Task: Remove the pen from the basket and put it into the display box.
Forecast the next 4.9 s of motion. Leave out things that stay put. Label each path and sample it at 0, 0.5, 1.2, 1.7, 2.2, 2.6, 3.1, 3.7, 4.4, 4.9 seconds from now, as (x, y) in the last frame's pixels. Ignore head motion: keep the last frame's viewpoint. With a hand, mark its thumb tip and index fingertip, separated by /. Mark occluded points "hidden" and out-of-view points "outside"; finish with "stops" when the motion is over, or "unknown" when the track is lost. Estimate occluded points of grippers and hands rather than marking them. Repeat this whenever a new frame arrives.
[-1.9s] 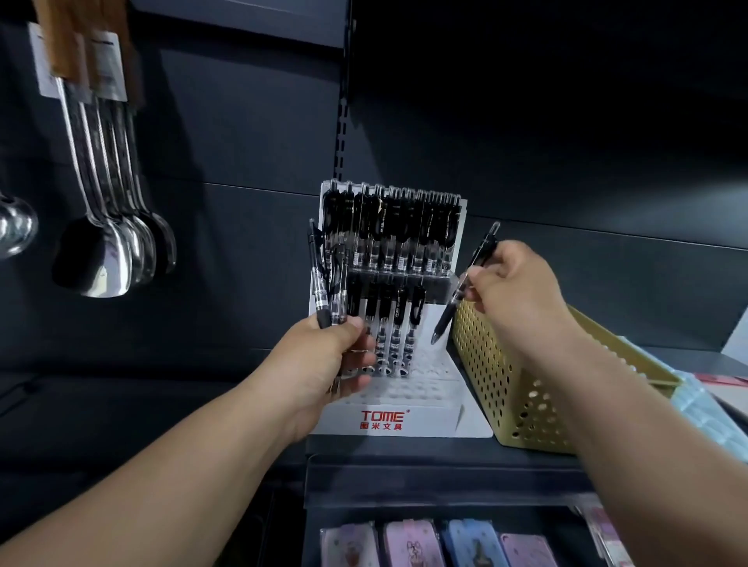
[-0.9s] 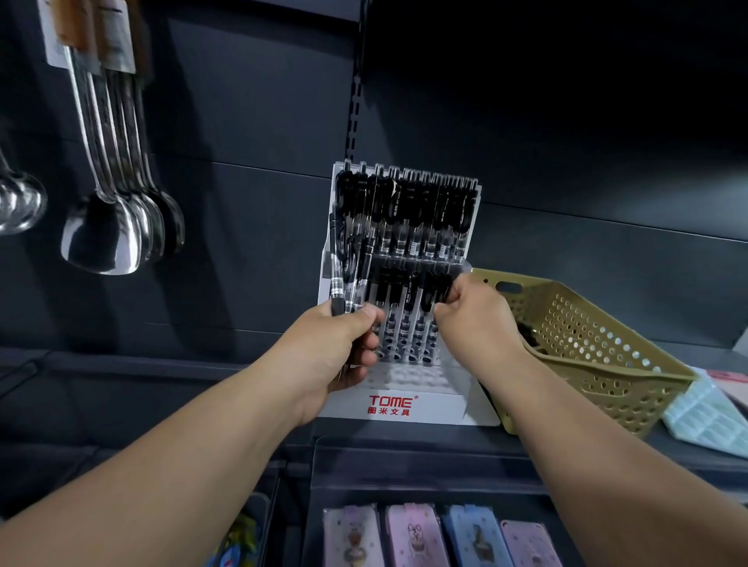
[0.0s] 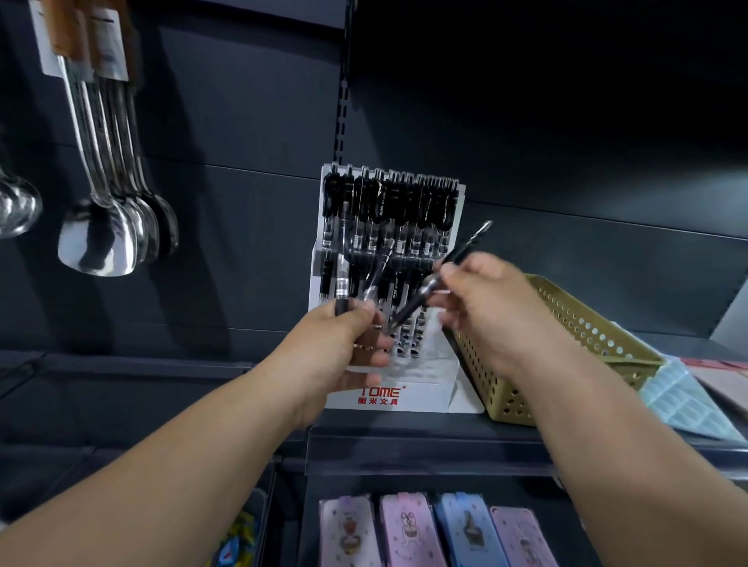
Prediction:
black gel pen: (439, 276) (456, 281) (438, 308) hidden hidden hidden hidden hidden hidden hidden
black gel pen: (373, 286) (365, 280) (366, 283) (369, 283) (359, 294) (355, 273) (324, 293) (316, 304) hidden hidden
black gel pen: (342, 267) (333, 264) (334, 267) (334, 268) (300, 277) (255, 280) (268, 283) (274, 277) (368, 260) (339, 305)
left hand: (375, 300)/(385, 317) (365, 293)/(380, 308) (366, 297)/(380, 309) (366, 302)/(382, 322) (334, 300)/(346, 331) (285, 312)/(300, 327) (250, 290)/(259, 335) (254, 289)/(264, 324) (289, 310)/(299, 318) (316, 337)/(310, 319)
right hand: (439, 272)/(430, 276) (456, 270)/(458, 272) (443, 307)/(444, 313) (390, 282)/(390, 293) (370, 274)/(369, 288) (358, 256)/(362, 269) (326, 272)/(336, 284) (318, 280)/(326, 300) (360, 251)/(369, 267) (324, 294)/(348, 306)

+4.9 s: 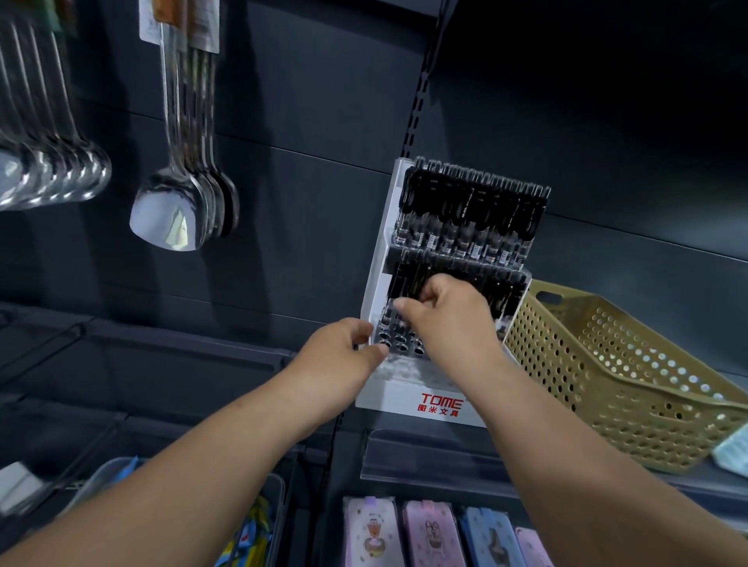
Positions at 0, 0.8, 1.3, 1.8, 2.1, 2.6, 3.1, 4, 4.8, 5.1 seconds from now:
olive perforated plastic basket: (619, 372) (619, 372) (619, 372) (636, 377) (653, 348) (652, 333) (656, 336) (642, 341) (632, 377) (632, 377)
bunch of black pens: hidden hidden hidden (667, 333) (667, 333) (651, 352) (635, 345) (669, 335) outside outside
left hand: (385, 338)/(375, 317) (390, 331)/(380, 304) (562, 333)/(543, 296) (586, 352)/(595, 357) (576, 347)/(581, 341) (575, 355)/(585, 345) (581, 354)/(586, 342) (578, 351)/(574, 335) (653, 272)/(617, 279) (638, 346)/(610, 301)
right hand: (395, 293)/(418, 308) (405, 300)/(416, 313) (589, 294)/(588, 301) (632, 325)/(634, 335) (622, 343)/(628, 359) (593, 337)/(602, 368) (551, 364)/(602, 337) (593, 334)/(584, 330) (657, 235)/(674, 222) (588, 240)/(598, 241)

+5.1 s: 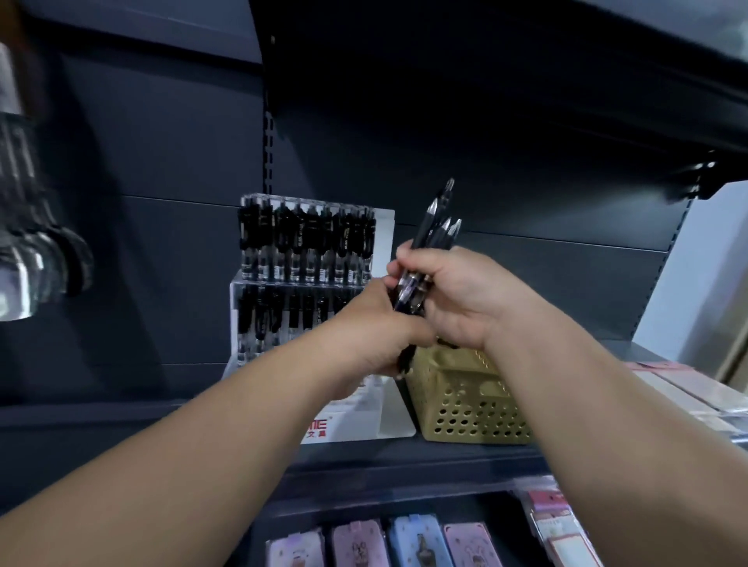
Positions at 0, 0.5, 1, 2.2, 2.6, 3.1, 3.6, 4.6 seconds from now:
bunch of black pens: (421, 271) (251, 322) (148, 327) (93, 360) (99, 361) (113, 354) (100, 350) (130, 358)
black gel pen: hidden hidden hidden (277, 313) (276, 340) (277, 335) (272, 338) hidden
black gel pen: hidden hidden hidden (239, 325) (243, 328) (229, 312) (222, 307) (281, 311)
left hand: (433, 343)/(423, 304) (320, 368)/(322, 365) (254, 341)/(257, 338) (208, 369)/(213, 361) (212, 369)/(214, 364) (214, 362)/(200, 361) (202, 360)/(191, 357) (235, 366)/(238, 364)
right hand: (391, 254)/(394, 255) (285, 272)/(274, 296) (276, 349)/(254, 342) (265, 324)/(278, 321) (281, 335)/(277, 349) (277, 323)/(280, 333) (277, 332)/(288, 349) (272, 314)/(263, 319)

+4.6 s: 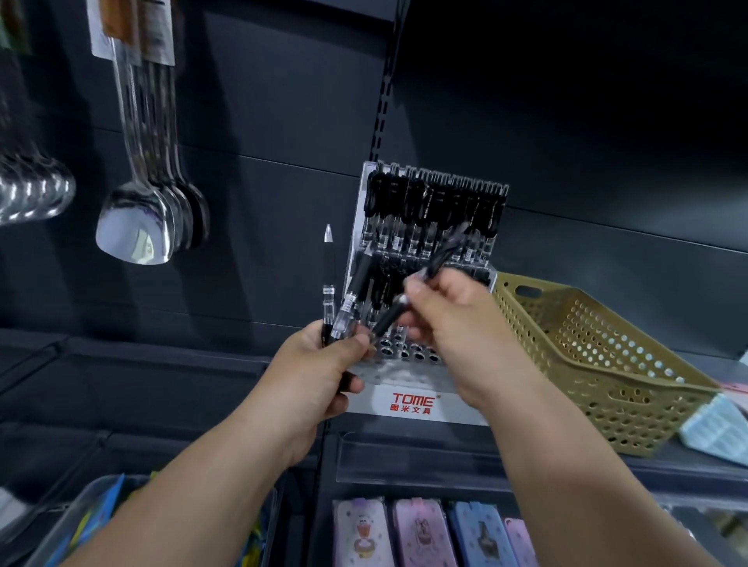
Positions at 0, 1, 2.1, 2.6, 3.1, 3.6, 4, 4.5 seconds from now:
bunch of black pens: (339, 313) (327, 312) (362, 306) (354, 311) (362, 307) stops
black gel pen: (418, 284) (403, 312) hidden hidden hidden hidden hidden hidden
black gel pen: hidden hidden (401, 301) (451, 306) (455, 287) (437, 289) (423, 312) (421, 316)
left hand: (368, 333)/(369, 332) (350, 317)/(347, 330) (392, 319)/(389, 328) (381, 321)/(387, 329) (388, 316)/(393, 326) (384, 310)/(395, 319) (385, 313)/(395, 318) (384, 317)/(396, 323)
right hand: (408, 286)/(400, 290) (399, 302)/(413, 319) (391, 300)/(389, 312) (458, 290)/(474, 265) (450, 279)/(441, 291) (427, 290)/(442, 295) (407, 317)/(427, 320) (419, 307)/(430, 325)

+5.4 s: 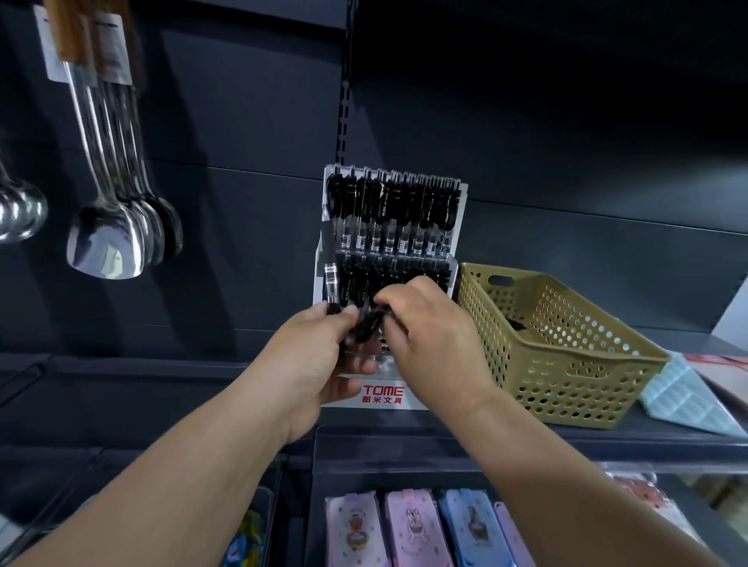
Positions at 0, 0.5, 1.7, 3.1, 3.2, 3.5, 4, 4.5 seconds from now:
black gel pen: (372, 318) (448, 260) (411, 301) hidden hidden hidden hidden hidden
black gel pen: (331, 281) (320, 277) (327, 282) (363, 295) (382, 302) (476, 232) (428, 291) (421, 306)
left hand: (358, 305)/(371, 319) (349, 306)/(361, 321) (353, 308)/(364, 322) (382, 319)/(386, 335) (397, 320)/(404, 342) (366, 265)/(388, 313) (391, 354)/(384, 327) (388, 352)/(386, 327)
right hand: (390, 310)/(381, 305) (434, 269)/(448, 282) (398, 299)/(412, 312) (402, 305)/(374, 267) (399, 314)/(376, 286) (462, 240)/(460, 237) (418, 295)/(428, 308) (414, 297)/(424, 310)

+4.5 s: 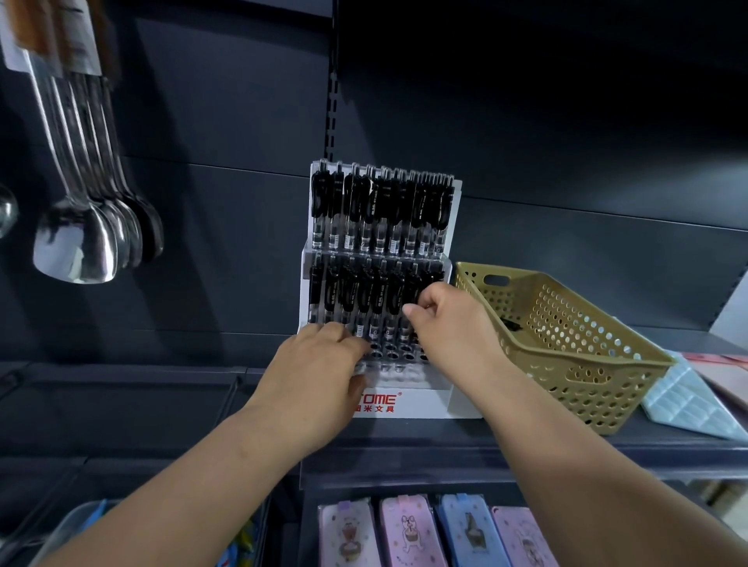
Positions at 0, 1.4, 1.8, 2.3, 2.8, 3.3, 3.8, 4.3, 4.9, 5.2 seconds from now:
olive perforated plastic basket: (561, 345) (582, 305) (588, 295) (585, 299) (570, 292) (577, 290) (572, 291) (590, 293) (561, 304) (565, 345)
bunch of black pens: hidden (542, 323) (542, 323) (542, 323) (558, 353) (532, 333) (538, 336) (544, 325) (603, 271) (614, 263)
left hand: (378, 360)/(376, 332) (517, 306)/(509, 304) (521, 310)/(513, 314) (519, 310)/(510, 316) (511, 311)/(504, 314) (516, 314)/(512, 313) (518, 315)/(512, 314) (525, 326)/(516, 267) (511, 309)/(506, 256) (510, 311)/(511, 284)
right hand: (406, 300)/(417, 313) (604, 283)/(586, 284) (573, 283)/(559, 243) (553, 302)/(546, 283) (566, 340)/(563, 353) (495, 321)/(504, 327) (501, 331)/(505, 326) (507, 317)/(504, 311) (557, 260)/(561, 251) (566, 250)/(568, 244)

